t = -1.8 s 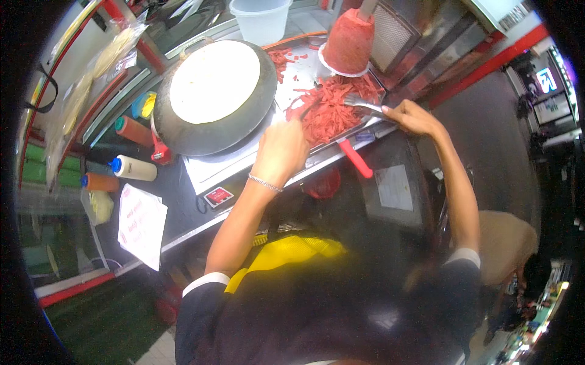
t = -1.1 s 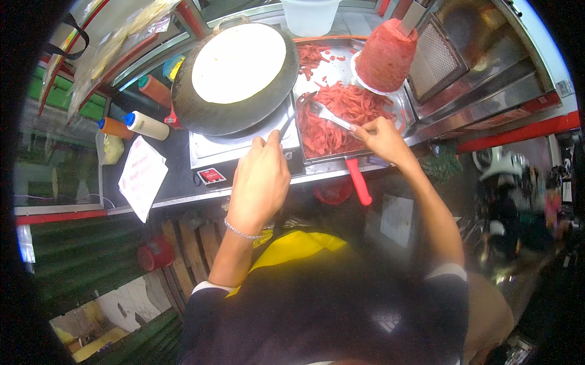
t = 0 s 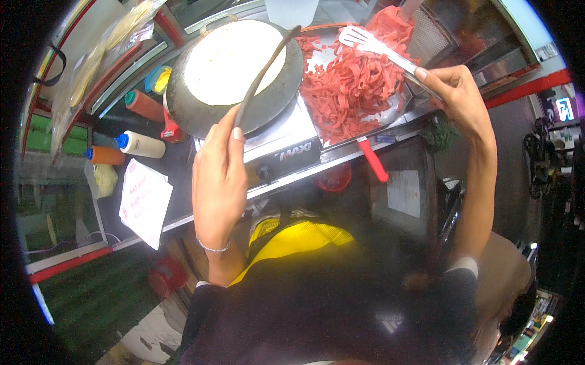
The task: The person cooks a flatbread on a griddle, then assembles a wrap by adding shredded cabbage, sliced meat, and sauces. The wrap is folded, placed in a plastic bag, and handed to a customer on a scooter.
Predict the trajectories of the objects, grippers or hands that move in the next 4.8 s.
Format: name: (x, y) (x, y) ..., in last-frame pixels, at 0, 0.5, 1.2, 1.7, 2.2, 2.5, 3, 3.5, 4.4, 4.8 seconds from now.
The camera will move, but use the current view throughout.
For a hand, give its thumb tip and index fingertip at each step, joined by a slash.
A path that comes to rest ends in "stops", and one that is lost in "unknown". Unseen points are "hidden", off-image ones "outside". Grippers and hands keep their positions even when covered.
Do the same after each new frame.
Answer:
metal slotted tongs: (386, 53) (393, 19) outside outside outside (326, 5) (359, 85) (334, 68) (267, 36) (277, 3)
long dark knife: (260, 78) (200, 71) (182, 85) (183, 78) (176, 91) (178, 91) (164, 104) (170, 114) (197, 116) (148, 155)
small bunch of red meat strips: (364, 71) (326, 22) outside outside outside outside hidden hidden hidden hidden
left hand: (234, 132)/(233, 112) (180, 125)/(181, 109) (164, 135)/(168, 120) (166, 126)/(169, 115) (164, 142)/(169, 131) (164, 142)/(167, 130) (153, 151)/(153, 139) (165, 159)/(162, 146) (193, 176)/(184, 153) (158, 195)/(147, 177)
right hand: (417, 72)/(418, 92) (394, 10)/(406, 44) outside outside outside (360, 48)/(355, 32) (383, 113)/(376, 89) (340, 79)/(340, 77) (290, 37)/(286, 42) (316, 29)/(306, 8)

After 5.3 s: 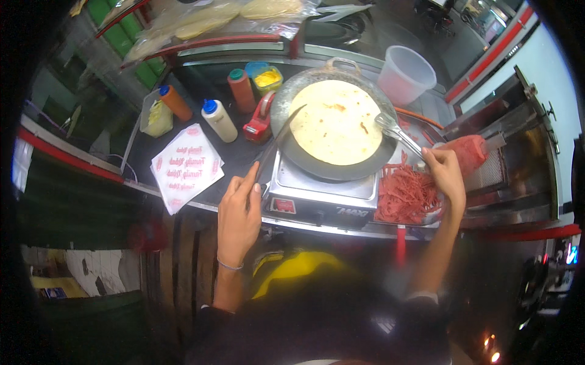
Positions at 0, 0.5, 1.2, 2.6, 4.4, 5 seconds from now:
metal slotted tongs: (402, 137) (292, 69) (182, 145) (444, 229) (417, 207) (399, 194)
long dark knife: (275, 143) (144, 207) (156, 196) (390, 185) (392, 196) (394, 186)
round toasted flatbread: (335, 122) (259, 77) (184, 166) (179, 161) stops
left hand: (255, 188)/(254, 166) (165, 207)/(166, 214) (178, 198)/(172, 203) (360, 224)/(366, 191) (370, 236)/(376, 204) (375, 224)/(374, 198)
right hand: (421, 151)/(421, 155) (347, 75)/(351, 65) (193, 151)/(202, 149) (443, 247)/(451, 234) (435, 222)/(434, 226) (415, 207)/(417, 220)

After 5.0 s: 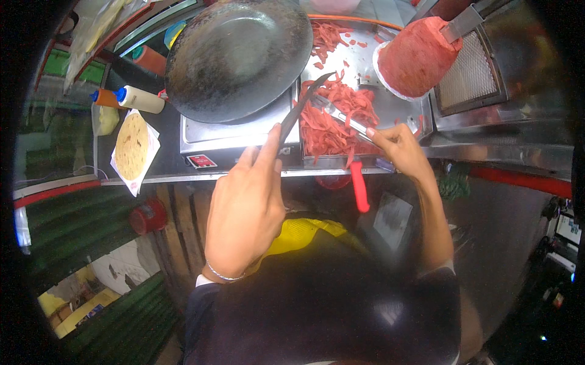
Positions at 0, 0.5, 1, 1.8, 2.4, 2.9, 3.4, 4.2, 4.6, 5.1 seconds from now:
metal slotted tongs: (344, 118) (343, 116) (377, 89) outside outside outside outside (313, 12) outside (347, 130)
long dark knife: (296, 111) (282, 112) (201, 86) (122, 84) (113, 92) (127, 82) (132, 90) (123, 98) (164, 94) (240, 96)
large bunch of red meat strips: (336, 117) (338, 113) (338, 84) (171, 15) (175, 10) outside outside stops
left hand: (272, 169)/(269, 134) (255, 175)/(252, 133) (178, 155)/(179, 120) (115, 135)/(116, 110) (108, 143)/(109, 121) (117, 132)/(118, 110) (119, 143)/(127, 126) (115, 150)/(119, 132) (140, 163)/(144, 133) (196, 164)/(205, 124)
right hand: (367, 132)/(377, 148) (362, 127)/(365, 144) (404, 120)/(394, 123) outside/(392, 10) outside/(288, 2) unknown

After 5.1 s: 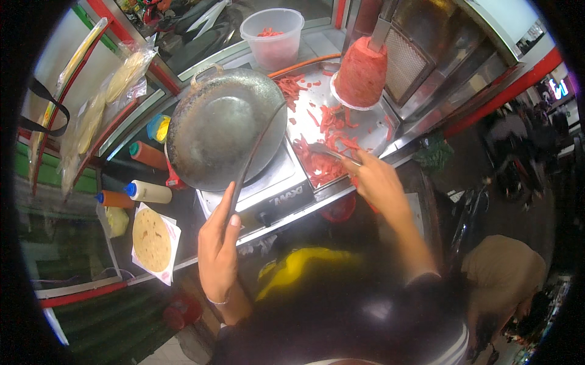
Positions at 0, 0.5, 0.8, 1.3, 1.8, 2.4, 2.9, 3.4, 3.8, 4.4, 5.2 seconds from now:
metal slotted tongs: (336, 155) (367, 146) (354, 134) (344, 160) (369, 154) (387, 157) (380, 159) (344, 168) (334, 142) (364, 153) (379, 136)
long dark knife: (252, 155) (254, 171) (155, 168) (108, 216) (300, 156) (305, 186) (302, 177) (195, 173) (186, 179) (321, 172) hidden
left hand: (237, 219)/(231, 187) (248, 221)/(234, 187) (173, 255)/(156, 227) (144, 280)/(128, 259) (284, 206)/(276, 172) (290, 227)/(286, 199) (280, 231)/(277, 198) (200, 249)/(182, 217) (197, 250)/(180, 221) (313, 216)/(303, 187) (355, 189)/(349, 178)
right hand: (362, 171)/(347, 154) (392, 169)/(380, 147) (382, 156)/(369, 138) (380, 169)/(363, 153) (397, 177)/(388, 161) (412, 181)/(408, 164) (398, 171)/(396, 157) (361, 175)/(356, 162) (349, 155)/(346, 141) (393, 175)/(387, 158) (385, 145)/(393, 134)

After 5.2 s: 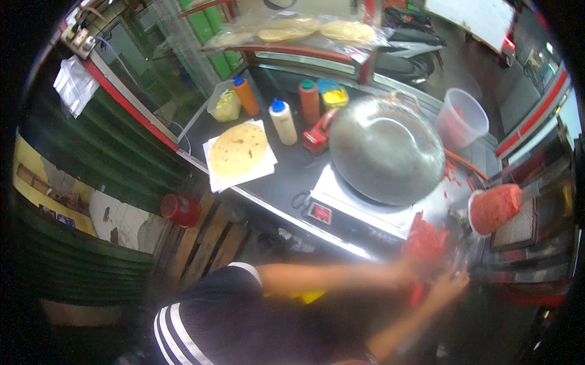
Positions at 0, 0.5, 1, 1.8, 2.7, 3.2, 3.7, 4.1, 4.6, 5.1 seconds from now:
clear plastic glove: hidden hidden (241, 127) (227, 134) (234, 129) (223, 117) (221, 122) (219, 117) (206, 125) hidden
left hand: (417, 276)/(417, 266) (273, 28)/(275, 29) (238, 115)/(243, 114) (225, 143)/(225, 134) (220, 129)/(241, 124) (208, 122)/(222, 110) (203, 119)/(224, 101) (210, 107)/(242, 98) (180, 114)/(202, 93) (238, 104)/(240, 103)
right hand: (456, 267)/(467, 265) (392, 274)/(407, 267) (258, 170)/(265, 154) (228, 145)/(229, 140) (235, 154)/(232, 139) (216, 150)/(215, 141) (215, 151)/(215, 143) (201, 151)/(202, 144) (217, 151)/(219, 153) (272, 174)/(274, 181)

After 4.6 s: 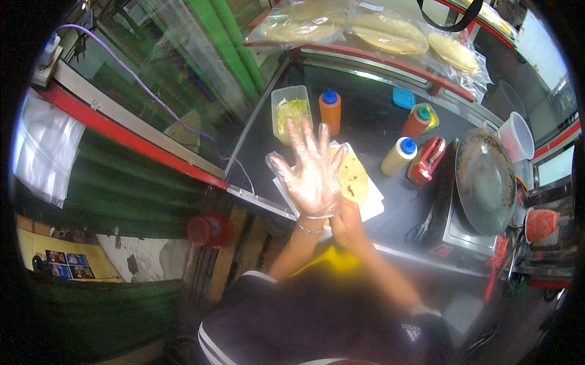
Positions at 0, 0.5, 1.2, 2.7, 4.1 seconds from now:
round toasted flatbread: (340, 181) (340, 181) (340, 181) (332, 192) (348, 201)
handful of shredded cabbage: hidden hidden (319, 145) (334, 175) (334, 175)
white wrapping paper sheet with red print: (338, 189) (338, 189) (338, 189) (330, 193) (347, 199)
stack of white printed wrapping papers: (338, 189) (338, 189) (338, 189) (321, 192) (309, 193)
left hand: (263, 158)/(289, 119) (292, 114)/(292, 111) (325, 149)/(331, 144) (298, 195)/(294, 193) (293, 177)/(286, 168)
right hand: (331, 205)/(331, 205) (376, 211)/(374, 216) (388, 215)/(387, 222) (374, 199)/(377, 195) (390, 210)/(395, 202)

